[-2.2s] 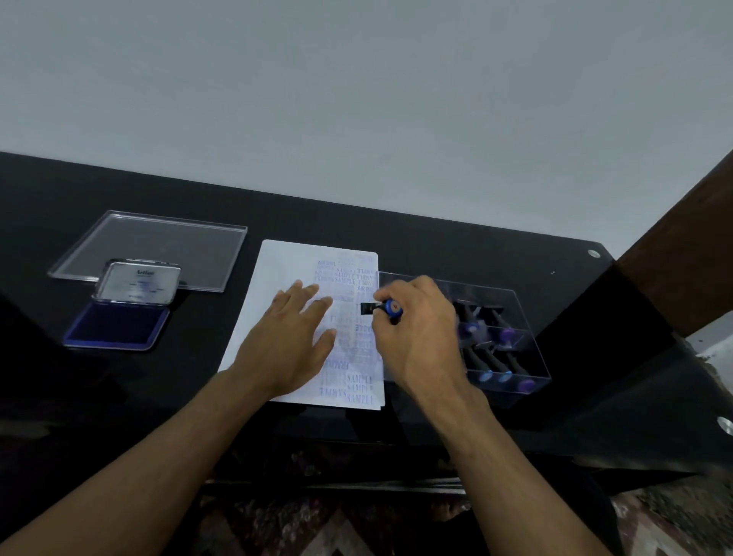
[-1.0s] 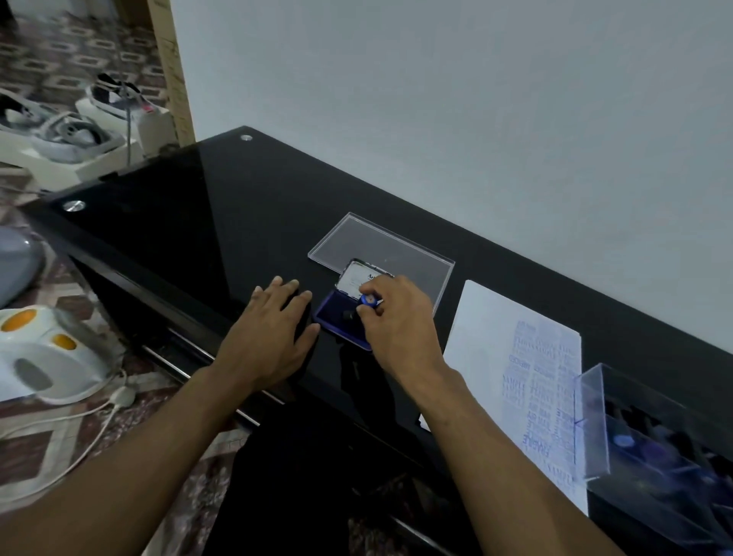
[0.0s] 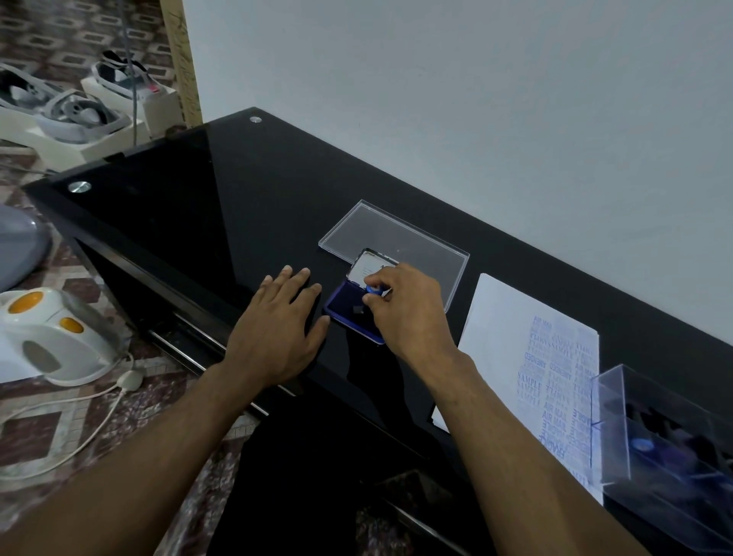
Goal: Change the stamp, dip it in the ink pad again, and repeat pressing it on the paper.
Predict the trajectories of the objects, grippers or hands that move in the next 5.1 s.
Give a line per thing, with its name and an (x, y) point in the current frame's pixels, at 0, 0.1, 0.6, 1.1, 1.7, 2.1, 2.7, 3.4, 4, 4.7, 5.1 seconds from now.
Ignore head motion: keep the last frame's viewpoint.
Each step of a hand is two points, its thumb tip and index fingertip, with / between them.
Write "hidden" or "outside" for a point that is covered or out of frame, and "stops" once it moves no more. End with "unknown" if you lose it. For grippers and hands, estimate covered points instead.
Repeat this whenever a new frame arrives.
black rubber stamp with blue cap: (368, 298) (367, 297) (367, 299) (367, 298) (394, 294) (496, 319) (580, 332) (570, 306) (559, 306) stops
left hand: (328, 315)/(315, 284) (328, 315)/(316, 283) (328, 314)/(316, 284) (328, 314)/(316, 284) (344, 307)/(333, 267) (436, 320)/(427, 283) (519, 336)/(509, 300) (528, 314)/(518, 289) stops
right hand: (368, 291)/(365, 277) (369, 290)/(365, 276) (368, 295)/(365, 286) (370, 292)/(368, 277) (394, 290)/(397, 270) (496, 313)/(498, 297) (590, 329)/(587, 312) (575, 300)/(578, 284) (565, 298)/(567, 286) stops

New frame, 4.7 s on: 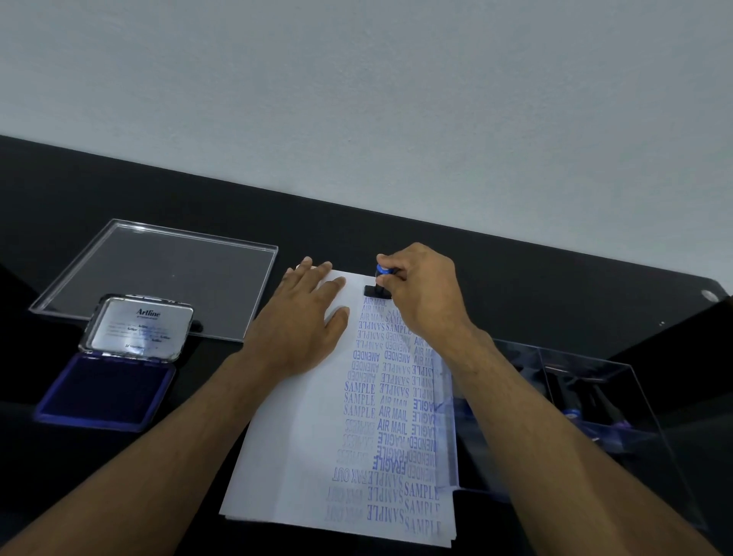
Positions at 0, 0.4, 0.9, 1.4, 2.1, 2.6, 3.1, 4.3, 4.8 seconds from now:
black rubber stamp with blue cap: (380, 283) (379, 284) (379, 285) (379, 285) (401, 269) (419, 284) (417, 285) (186, 337) (53, 382)
left hand: (345, 306)/(340, 274) (345, 305)/(340, 274) (345, 306)/(340, 275) (345, 307)/(339, 274) (344, 305)/(340, 274) (344, 306)/(339, 274) (345, 306)/(340, 274) (114, 371)/(108, 321) (15, 432)/(23, 369)
right hand: (380, 273)/(383, 259) (380, 270)/(382, 260) (382, 269)/(382, 259) (382, 268)/(381, 256) (410, 253)/(410, 245) (444, 269)/(440, 266) (443, 268)/(438, 265) (201, 323)/(194, 307) (58, 374)/(52, 357)

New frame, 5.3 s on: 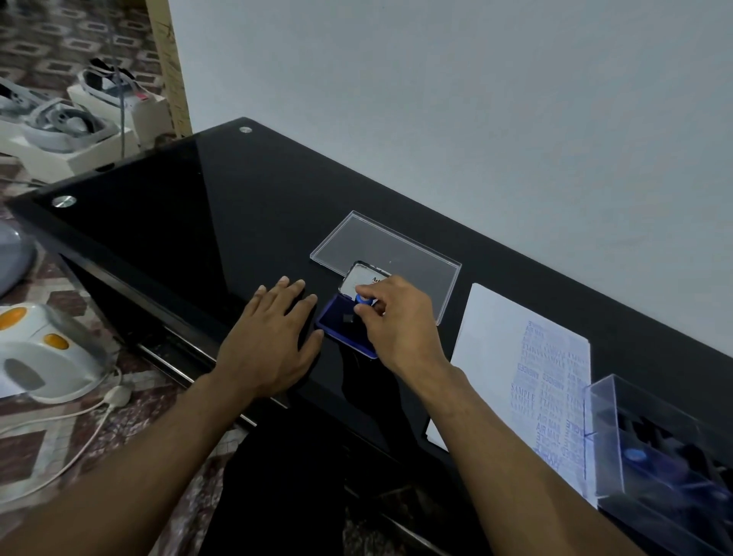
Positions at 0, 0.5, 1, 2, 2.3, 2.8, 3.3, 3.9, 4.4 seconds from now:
black rubber stamp with blue cap: (357, 306) (357, 307) (357, 306) (465, 325) (539, 342) (567, 319) (555, 310) (550, 310) (546, 311)
left hand: (321, 329)/(311, 295) (321, 328)/(311, 295) (322, 329)/(311, 295) (406, 329)/(394, 291) (476, 343)/(471, 301) (511, 326)/(502, 295) (516, 323)/(508, 299) stops
right hand: (361, 301)/(358, 283) (358, 303)/(356, 288) (358, 299)/(357, 285) (473, 318)/(475, 303) (547, 336)/(552, 319) (574, 311)/(578, 296) (560, 302)/(565, 288) (557, 302)/(559, 289) (551, 302)/(553, 291)

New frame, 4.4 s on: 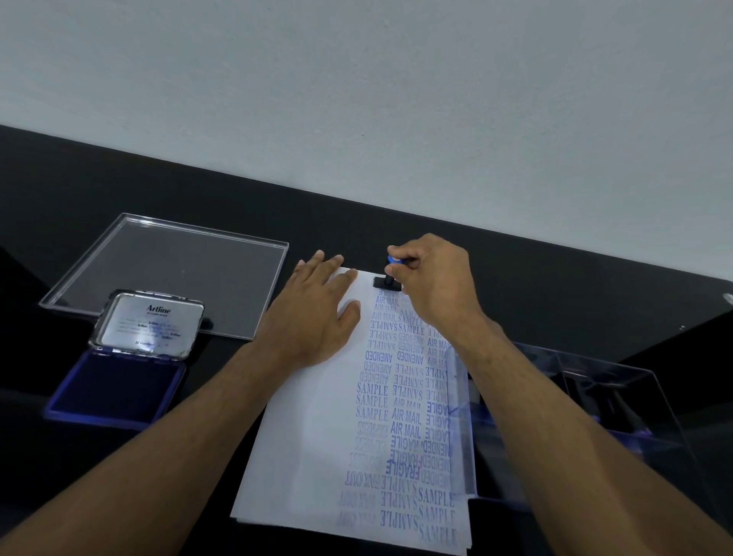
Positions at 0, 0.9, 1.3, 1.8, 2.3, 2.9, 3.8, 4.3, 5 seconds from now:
black rubber stamp with blue cap: (389, 274) (390, 275) (390, 275) (388, 276) (432, 270) (431, 277) (375, 296) (188, 359) (66, 380)
left hand: (355, 299)/(350, 269) (357, 300)/(351, 267) (358, 300)/(350, 267) (357, 300)/(351, 267) (357, 300)/(351, 267) (357, 300)/(351, 267) (302, 318)/(293, 270) (108, 407)/(108, 341) (34, 430)/(36, 368)
right hand: (390, 264)/(392, 247) (390, 265)/(391, 253) (390, 265)/(392, 251) (390, 266)/(390, 255) (446, 256)/(452, 245) (451, 262)/(455, 254) (392, 284)/(395, 269) (203, 341)/(201, 322) (62, 370)/(55, 344)

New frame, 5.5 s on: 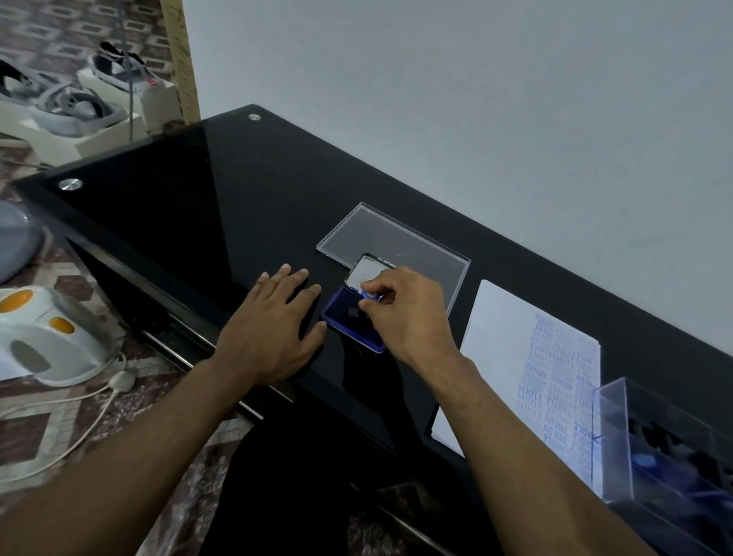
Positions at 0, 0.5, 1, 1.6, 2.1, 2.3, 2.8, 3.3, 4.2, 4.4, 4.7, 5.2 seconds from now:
black rubber stamp with blue cap: (363, 302) (363, 302) (363, 301) (363, 301) (398, 295) (452, 310) (567, 336) (579, 305) (562, 304) stops
left hand: (324, 320)/(315, 285) (324, 321)/(316, 285) (326, 320)/(316, 284) (325, 321)/(315, 285) (348, 313)/(334, 272) (402, 318)/(391, 277) (500, 342)/(490, 303) (520, 315)/(516, 286) stops
right hand: (364, 297)/(363, 283) (366, 295)/(365, 280) (366, 295)/(365, 280) (366, 297)/(364, 281) (405, 289)/(408, 267) (461, 303)/(463, 283) (580, 335)/(582, 316) (584, 301)/(590, 285) (567, 297)/(570, 283) (567, 297)/(570, 285) (564, 298)/(566, 287) (567, 291)/(562, 291)

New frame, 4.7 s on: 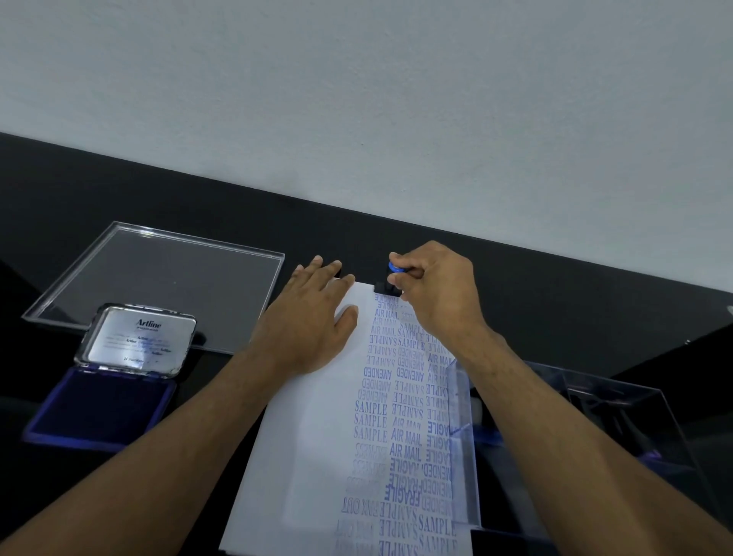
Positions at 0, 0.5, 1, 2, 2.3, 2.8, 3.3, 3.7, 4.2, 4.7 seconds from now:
black rubber stamp with blue cap: (391, 280) (390, 282) (388, 283) (389, 285) (389, 286) (389, 286) (438, 284) (432, 287) (452, 310) (515, 399)
left hand: (353, 305)/(349, 273) (355, 305)/(349, 273) (353, 305)/(350, 273) (353, 305)/(350, 273) (353, 305)/(350, 273) (354, 306)/(349, 273) (353, 306)/(348, 272) (354, 307)/(349, 272) (369, 310)/(364, 270) (449, 419)/(441, 362)
right hand: (392, 271)/(394, 255) (392, 263)/(390, 262) (392, 263)/(390, 265) (393, 262)/(391, 266) (392, 263)/(391, 266) (392, 263)/(390, 262) (469, 273)/(463, 267) (462, 272)/(453, 272) (485, 290)/(474, 290) (539, 390)/(532, 379)

